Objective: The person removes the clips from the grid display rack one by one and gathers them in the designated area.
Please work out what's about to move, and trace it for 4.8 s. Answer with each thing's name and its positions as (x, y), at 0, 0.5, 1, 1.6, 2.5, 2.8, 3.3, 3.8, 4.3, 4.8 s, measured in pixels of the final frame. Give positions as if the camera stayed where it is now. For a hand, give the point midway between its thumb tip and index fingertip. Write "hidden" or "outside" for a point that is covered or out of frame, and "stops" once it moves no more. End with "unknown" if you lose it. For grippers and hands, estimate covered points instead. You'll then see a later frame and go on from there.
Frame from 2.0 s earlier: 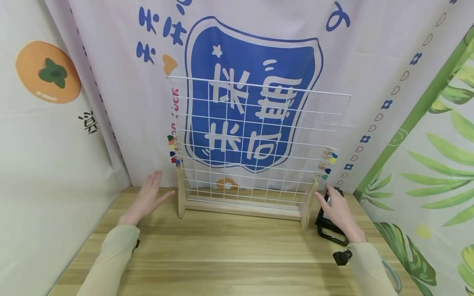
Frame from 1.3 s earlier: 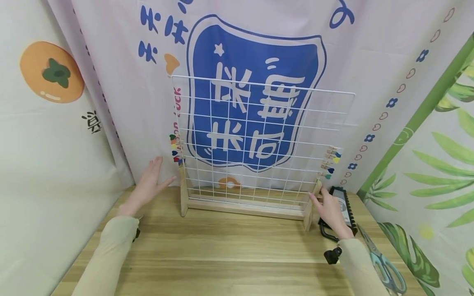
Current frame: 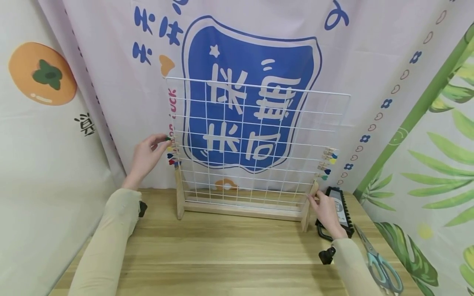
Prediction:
wooden clip with dark green heart: (170, 137) (170, 137) (169, 140) (167, 138) (168, 168) (183, 194) (194, 218) (197, 225) stops
left hand: (163, 139) (161, 139) (159, 140) (158, 137) (157, 169) (173, 195) (185, 217) (187, 224) (186, 224) (167, 189)

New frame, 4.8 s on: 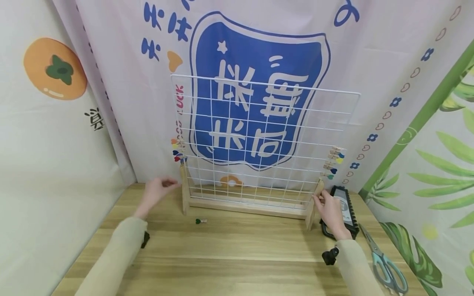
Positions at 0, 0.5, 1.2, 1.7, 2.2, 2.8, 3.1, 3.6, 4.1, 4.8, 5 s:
wooden clip with orange heart: (176, 141) (176, 141) (177, 141) (177, 140) (168, 140) (187, 187) (197, 212) (202, 221) (202, 226) stops
left hand: (173, 184) (160, 143) (168, 139) (167, 138) (158, 140) (176, 186) (189, 210) (193, 221) (193, 225) (187, 216) (181, 197)

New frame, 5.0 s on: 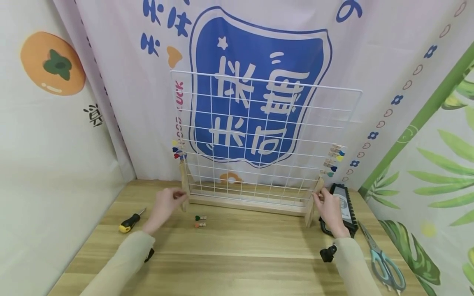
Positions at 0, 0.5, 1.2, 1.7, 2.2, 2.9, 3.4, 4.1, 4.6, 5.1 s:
wooden clip with yellow heart: (177, 143) (177, 143) (177, 143) (172, 145) (185, 174) (198, 219) (200, 232) stops
left hand: (181, 194) (165, 150) (167, 142) (161, 145) (173, 175) (187, 218) (191, 230) (190, 232) (177, 194) (165, 154)

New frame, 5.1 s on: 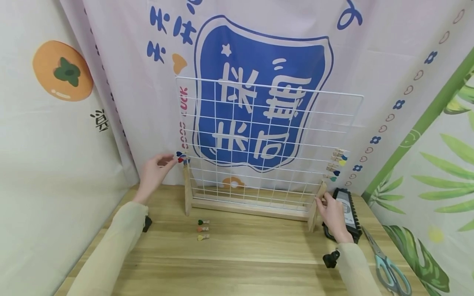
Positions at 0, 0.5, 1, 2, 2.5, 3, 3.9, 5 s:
wooden clip with navy heart: (181, 154) (182, 154) (181, 153) (189, 187) (199, 220) (203, 240) (204, 245) (203, 246)
left hand: (169, 158) (173, 153) (172, 153) (178, 188) (190, 220) (195, 240) (194, 245) (191, 242)

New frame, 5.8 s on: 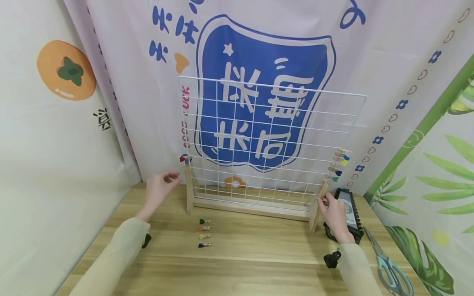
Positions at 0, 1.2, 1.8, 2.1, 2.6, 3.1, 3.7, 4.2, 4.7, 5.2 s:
wooden clip with red heart: (184, 159) (184, 158) (182, 159) (180, 163) (195, 194) (203, 226) (205, 251) stops
left hand: (174, 177) (176, 158) (172, 159) (172, 165) (184, 197) (194, 227) (196, 253) (196, 254) (194, 251) (180, 202)

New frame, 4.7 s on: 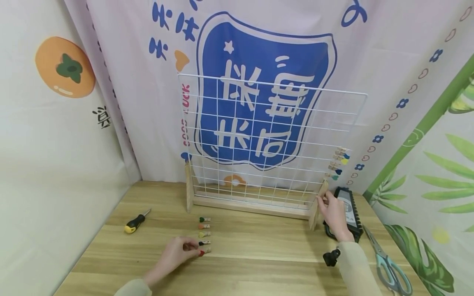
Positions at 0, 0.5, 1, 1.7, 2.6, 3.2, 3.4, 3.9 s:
left hand: (193, 249) (180, 200) (183, 171) stops
right hand: (313, 198) (312, 198) (313, 197) (312, 198) (323, 185) (344, 151) stops

